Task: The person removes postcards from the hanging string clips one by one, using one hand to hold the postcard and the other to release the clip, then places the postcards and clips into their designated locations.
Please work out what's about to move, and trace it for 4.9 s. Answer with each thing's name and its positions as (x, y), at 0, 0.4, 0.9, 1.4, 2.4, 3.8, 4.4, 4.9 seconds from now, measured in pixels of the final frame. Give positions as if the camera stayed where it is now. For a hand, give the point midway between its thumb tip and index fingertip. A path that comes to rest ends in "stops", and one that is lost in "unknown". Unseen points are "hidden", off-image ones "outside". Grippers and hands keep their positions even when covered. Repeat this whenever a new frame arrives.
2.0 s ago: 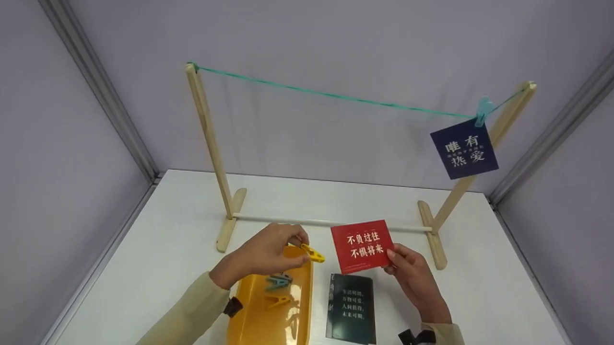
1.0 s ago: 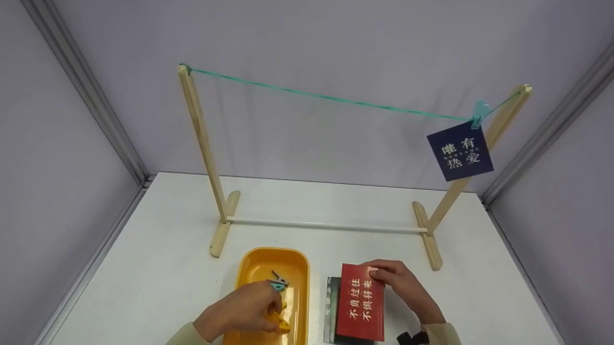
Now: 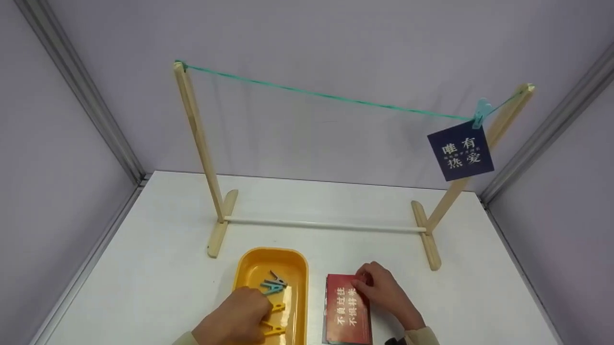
left hand: (258, 323) (258, 328) (256, 328) (262, 329) (281, 281) (313, 220) (322, 202) (340, 178)
right hand: (353, 278) (355, 279) (355, 280) (359, 274) (373, 259) (395, 238) (400, 230) (398, 224)

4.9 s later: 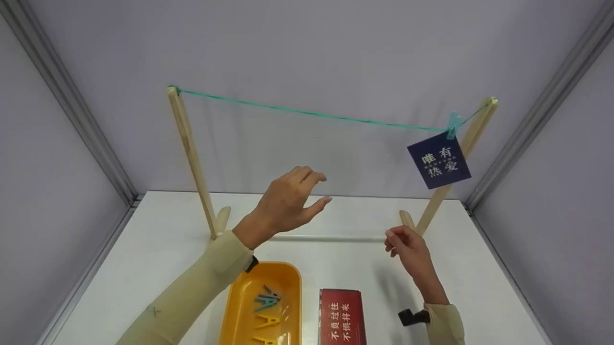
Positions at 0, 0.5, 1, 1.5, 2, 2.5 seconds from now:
left hand: (327, 189) (338, 170) (350, 160) (375, 144) (394, 130) (419, 122)
right hand: (386, 232) (397, 226) (403, 221) (407, 222) (412, 221) (414, 215)

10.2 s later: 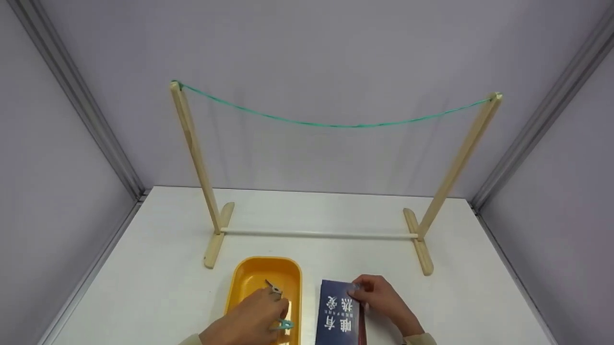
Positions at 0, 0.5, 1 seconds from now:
left hand: (286, 323) outside unknown

